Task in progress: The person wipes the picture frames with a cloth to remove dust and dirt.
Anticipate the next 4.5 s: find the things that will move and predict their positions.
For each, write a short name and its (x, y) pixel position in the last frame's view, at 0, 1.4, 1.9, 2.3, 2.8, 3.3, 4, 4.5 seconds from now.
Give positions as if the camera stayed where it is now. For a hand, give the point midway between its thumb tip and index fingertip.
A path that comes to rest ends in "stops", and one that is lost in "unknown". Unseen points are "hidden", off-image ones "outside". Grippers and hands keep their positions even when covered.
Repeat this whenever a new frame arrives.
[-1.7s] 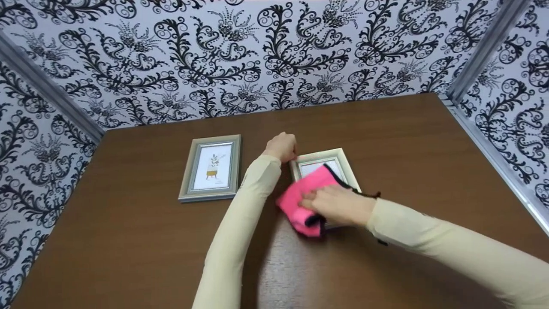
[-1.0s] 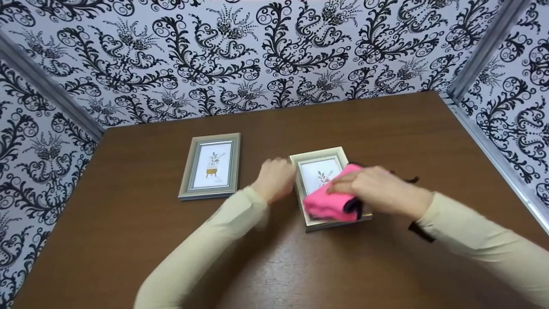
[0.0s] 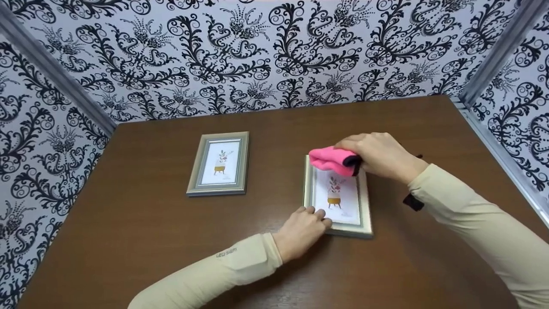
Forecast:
pink cloth with black trim: (334, 160) (317, 153) (296, 185) (300, 179) (325, 151) (296, 186) (328, 153) (355, 141)
cream picture frame: (337, 194) (337, 205) (336, 205) (336, 204) (338, 205) (337, 205) (341, 206) (343, 202)
right hand: (343, 158) (321, 167) (303, 200) (307, 192) (326, 166) (299, 204) (333, 164) (372, 140)

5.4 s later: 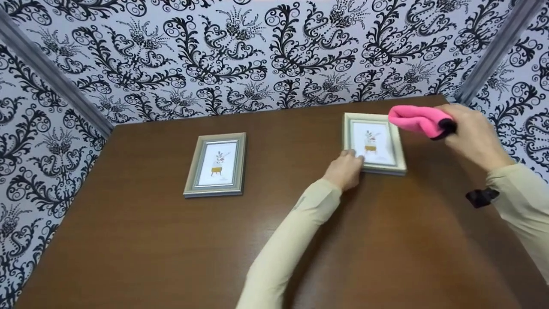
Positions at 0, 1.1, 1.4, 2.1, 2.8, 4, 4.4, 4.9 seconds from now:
pink cloth with black trim: (420, 121) (414, 128) (407, 130) (392, 136) (372, 146) (316, 142) (321, 150) (318, 154)
cream picture frame: (372, 142) (393, 138) stops
gray-beige picture frame: (216, 164) (216, 164) (218, 164) (240, 169) (294, 184) (319, 199) (324, 203) (328, 205)
left hand: (359, 171) (268, 173) (219, 187) (235, 201) (287, 217) (300, 228) (300, 233) (304, 236)
right hand: (433, 124) (425, 130) (415, 131) (405, 137) (382, 148) (329, 142) (334, 155) (320, 167)

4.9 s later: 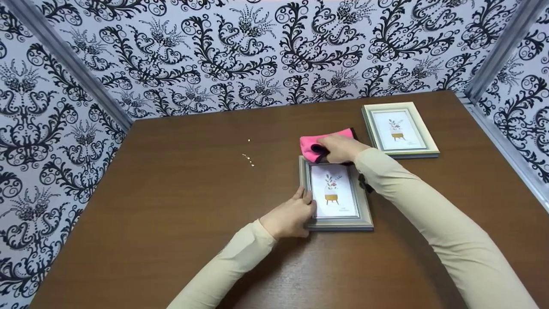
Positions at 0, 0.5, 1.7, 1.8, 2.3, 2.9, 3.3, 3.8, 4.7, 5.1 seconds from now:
pink cloth with black trim: (325, 145) (298, 148) (306, 145) (299, 147) (320, 143) (335, 145) (297, 149) (298, 161) (328, 157) (302, 161)
right hand: (327, 157) (304, 161) (307, 162) (304, 162) (320, 157) (331, 160) (300, 162) (300, 176) (318, 173) (303, 175)

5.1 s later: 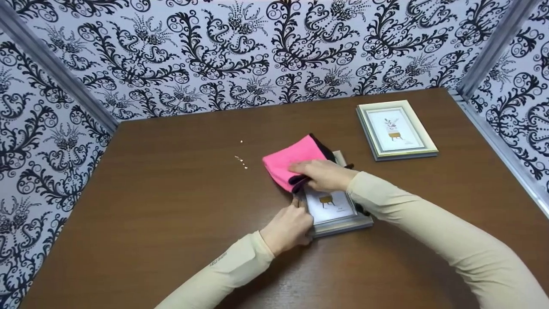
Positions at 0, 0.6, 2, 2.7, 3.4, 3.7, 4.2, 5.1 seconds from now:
pink cloth with black trim: (297, 163) (329, 156) (323, 155) (340, 147) (358, 195) (358, 194) (349, 157) (362, 197)
left hand: (307, 235) (309, 236) (306, 232) (298, 222) stops
right hand: (298, 177) (326, 173) (325, 169) (342, 149) (357, 207) (356, 197) (348, 153) (362, 204)

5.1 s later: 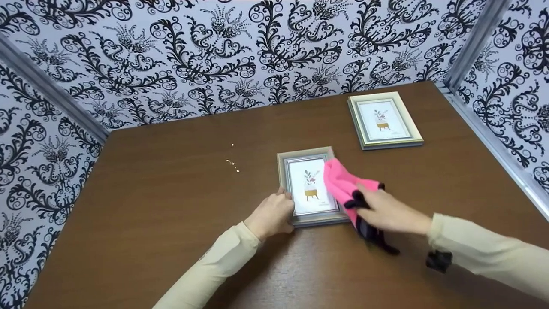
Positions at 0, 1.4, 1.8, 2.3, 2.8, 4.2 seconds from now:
pink cloth with black trim: (353, 194) (330, 149) (339, 163) (347, 193) (336, 149) (340, 171)
right hand: (353, 201) (333, 158) (342, 181) (354, 213) (337, 163) (345, 187)

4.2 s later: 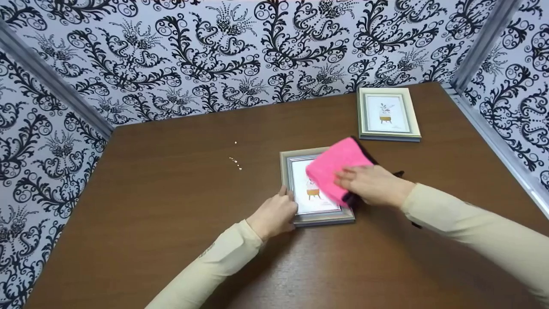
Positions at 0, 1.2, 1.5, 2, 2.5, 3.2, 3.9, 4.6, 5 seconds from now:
pink cloth with black trim: (342, 171) (325, 156) (311, 157) (307, 160) (337, 158) (300, 169) (340, 170) (311, 179) (322, 180)
left hand: (294, 221) (290, 221) (291, 222) (293, 222) (293, 222) (291, 222) (292, 224) (295, 221) (279, 186)
right hand: (347, 187) (308, 176) (299, 176) (311, 179) (329, 176) (297, 187) (334, 188) (304, 198) (324, 201)

